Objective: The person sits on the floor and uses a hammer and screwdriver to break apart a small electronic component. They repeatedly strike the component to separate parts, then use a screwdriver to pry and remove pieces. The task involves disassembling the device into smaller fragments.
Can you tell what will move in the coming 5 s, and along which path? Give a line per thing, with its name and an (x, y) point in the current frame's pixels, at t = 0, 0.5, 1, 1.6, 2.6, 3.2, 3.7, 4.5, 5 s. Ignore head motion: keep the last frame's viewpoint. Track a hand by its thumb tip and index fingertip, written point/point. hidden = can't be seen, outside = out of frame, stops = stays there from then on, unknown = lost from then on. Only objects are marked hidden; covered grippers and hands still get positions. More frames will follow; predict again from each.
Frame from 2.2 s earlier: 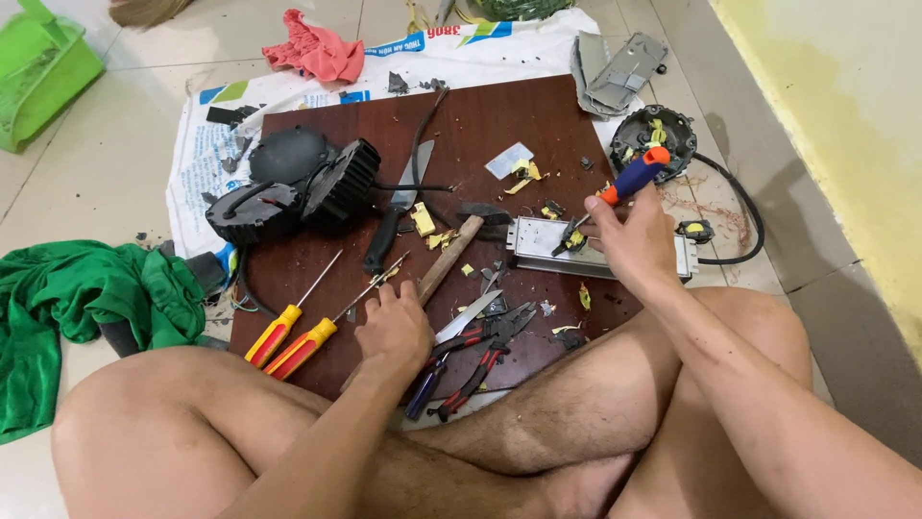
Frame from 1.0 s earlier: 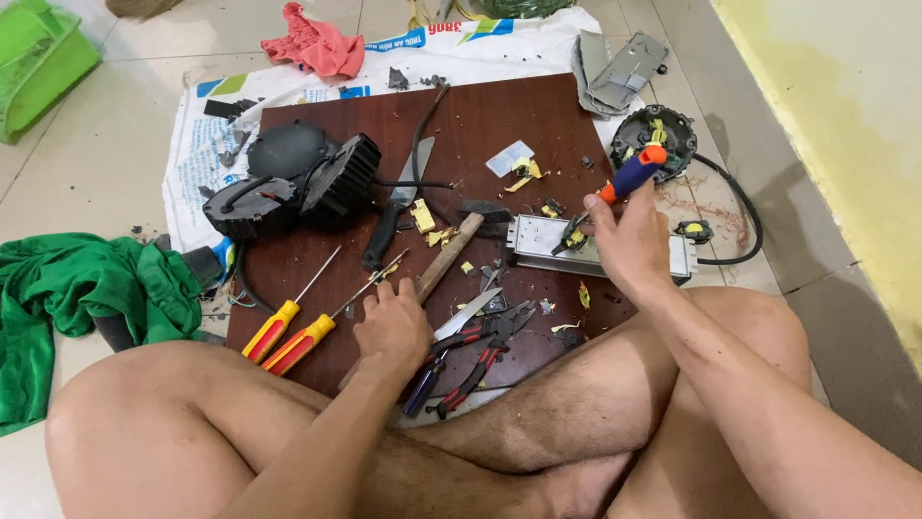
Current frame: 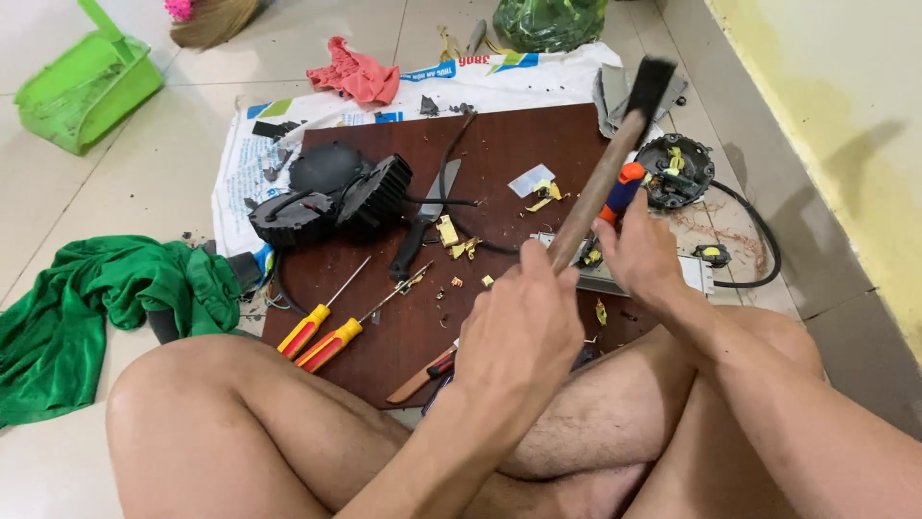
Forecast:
wooden-handled hammer: (583, 209) (604, 179) (599, 186) (596, 196) (590, 177) (608, 161) (585, 221) (464, 274) (453, 306)
blue and orange screwdriver: (614, 206) (618, 201) (614, 203) (614, 206) (607, 204) (609, 210) (614, 202) (674, 236) (656, 250)
left hand: (566, 277)/(544, 283) (591, 257)/(562, 264) (585, 256)/(560, 263) (580, 269)/(547, 275) (576, 257)/(543, 251) (592, 244)/(563, 252) (569, 287)/(543, 290) (459, 309)/(440, 308) (491, 312)/(470, 298)
right hand: (596, 223)/(624, 214) (598, 228)/(616, 217) (598, 233)/(620, 216) (603, 235)/(621, 211) (597, 231)/(612, 206) (604, 229)/(618, 229) (597, 235)/(614, 233) (654, 254)/(658, 264) (590, 263)/(597, 231)

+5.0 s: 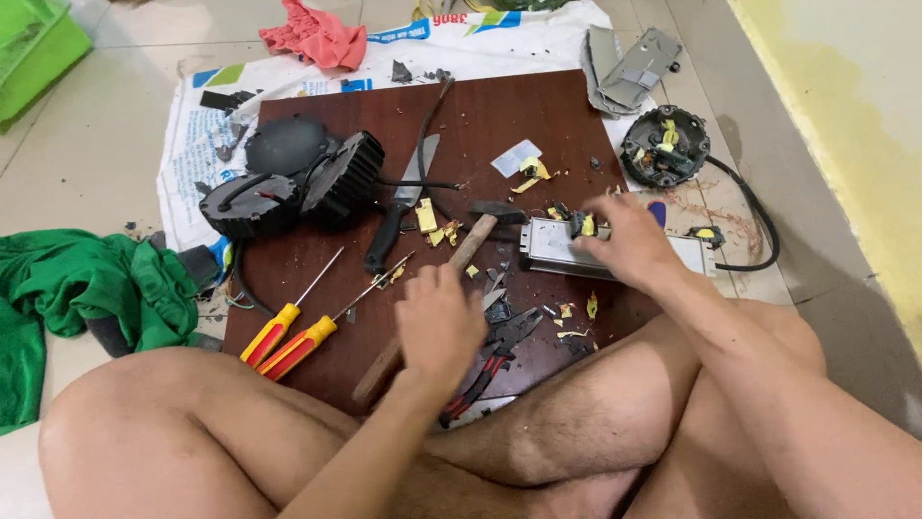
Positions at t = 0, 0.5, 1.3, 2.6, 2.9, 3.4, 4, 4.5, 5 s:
blue and orange screwdriver: (655, 221) (655, 221) (655, 221) (655, 221) (653, 228) (651, 183) (583, 187) (614, 179) (582, 186)
small black and yellow transformer: (583, 225) (567, 271) (595, 272) (571, 261) (564, 235) stops
left hand: (475, 299)/(454, 284) (571, 285)/(547, 264) (529, 274)/(521, 252) (571, 283)/(554, 254) (565, 255)/(553, 230) (564, 256)/(552, 231) (560, 255)/(556, 229) stops
right hand: (580, 245)/(587, 210) (568, 300)/(566, 263) (576, 295)/(597, 260) (591, 266)/(590, 255) (619, 233)/(643, 255) (629, 195)/(632, 193) (572, 211)/(596, 179) (593, 197)/(604, 189) (571, 208)/(596, 183)

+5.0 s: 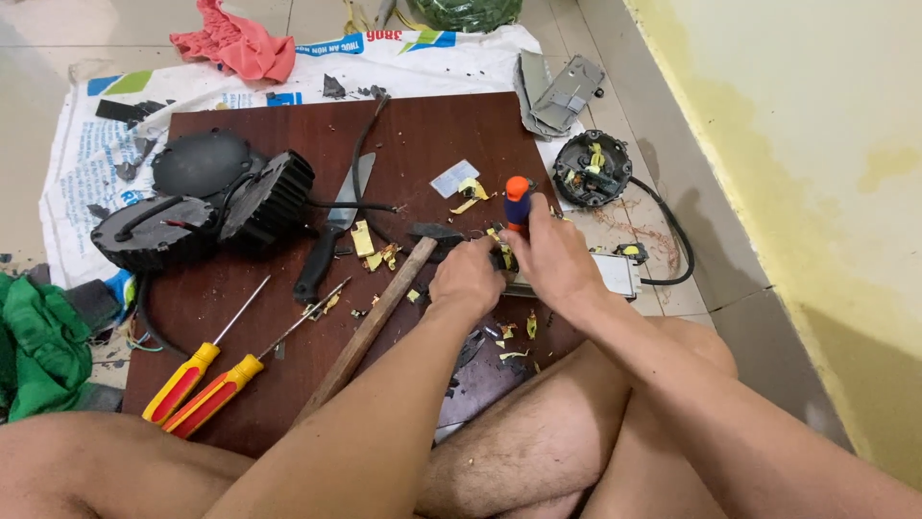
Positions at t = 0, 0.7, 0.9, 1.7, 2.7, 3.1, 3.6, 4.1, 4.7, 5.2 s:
wooden-handled hammer: (375, 321) (388, 295) (388, 276) (377, 292) (343, 307) (347, 345) (350, 303) (367, 323) (275, 444) (275, 444)
blue and orange screwdriver: (517, 216) (513, 220) (519, 213) (505, 216) (521, 226) (534, 227) (591, 204) (578, 241) (592, 254) (592, 254)
small black and yellow transformer: (503, 257) (500, 277) (500, 277) (500, 277) (500, 277) (500, 277) (500, 277) (500, 277) (482, 309) (473, 329)
left hand: (497, 274)/(495, 250) (380, 328)/(368, 303) (393, 305)/(382, 300) (442, 315)/(439, 309) (470, 287)/(450, 301) (482, 325)/(466, 333) (424, 298)/(411, 305) (390, 328)/(365, 316) (503, 325)/(488, 280) (493, 335)/(477, 293)
right hand: (509, 234)/(532, 208) (503, 237)/(529, 208) (502, 228)/(530, 206) (495, 239)/(515, 211) (513, 247)/(531, 222) (518, 246)/(534, 229) (563, 211)/(584, 212) (565, 246)/(589, 228) (509, 276)/(502, 284) (497, 293)/(494, 307)

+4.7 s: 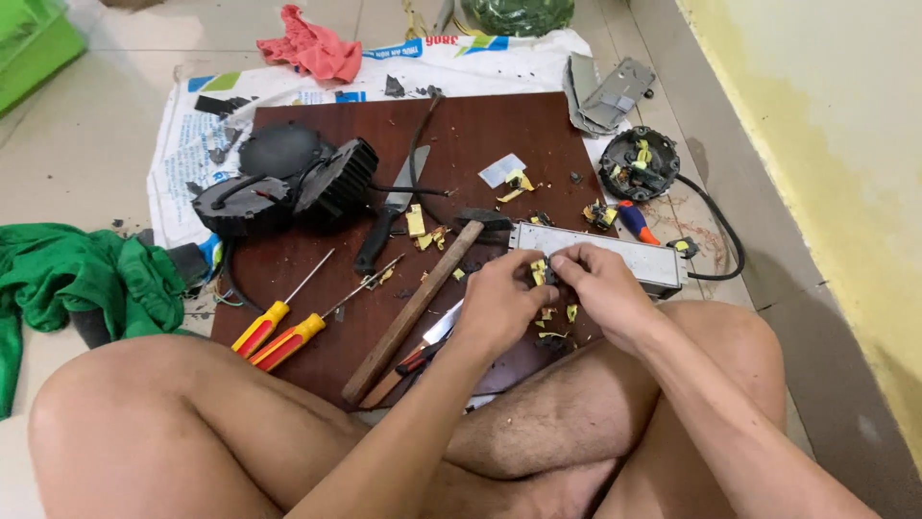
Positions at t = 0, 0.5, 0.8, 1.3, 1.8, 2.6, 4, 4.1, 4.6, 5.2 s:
small black and yellow transformer: (542, 271) (534, 287) (513, 285) (469, 262) (489, 285) (493, 302) (483, 278) (487, 278) (495, 290) (484, 280)
left hand: (555, 298)/(541, 258) (545, 306)/(530, 270) (529, 300)/(508, 274) (492, 267)/(473, 241) (508, 304)/(490, 265) (498, 322)/(510, 279) (484, 258)/(494, 275) (499, 268)/(500, 277) (504, 272)/(493, 274) (475, 236)/(502, 268)
right hand: (560, 256)/(552, 265) (549, 270)/(545, 284) (526, 270)/(526, 283) (576, 257)/(585, 246) (518, 293)/(502, 261) (521, 275)/(519, 275) (508, 265)/(523, 274) (514, 259)/(518, 284) (519, 276)/(508, 285) (535, 268)/(521, 270)

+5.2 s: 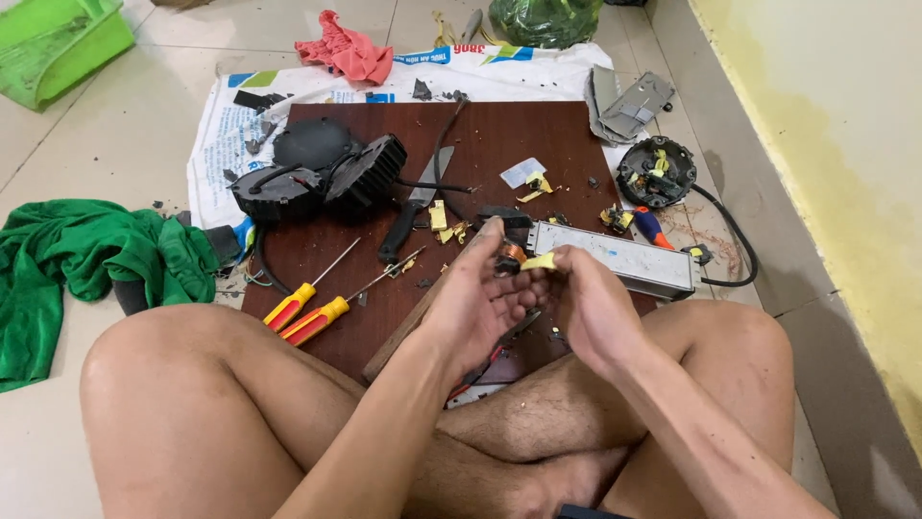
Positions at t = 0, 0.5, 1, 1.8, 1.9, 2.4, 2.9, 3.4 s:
small black and yellow transformer: (509, 258) (518, 259) (499, 255) (520, 256) stops
strip of yellow tape: (539, 262) (561, 255) (601, 254) hidden hidden hidden hidden hidden
left hand: (497, 222)/(521, 257) (504, 244)/(520, 268) (481, 241)/(514, 259) (516, 250)/(522, 252) (517, 249)/(521, 248) (533, 259)/(525, 249) (505, 247)/(517, 256) (521, 264)/(525, 255)
right hand: (554, 254)/(540, 256) (593, 256)/(585, 257) (613, 262)/(608, 253) (533, 264)/(531, 262) (535, 267)/(534, 267) (553, 264)/(552, 275) (563, 278)/(554, 263) (547, 262)/(533, 256)

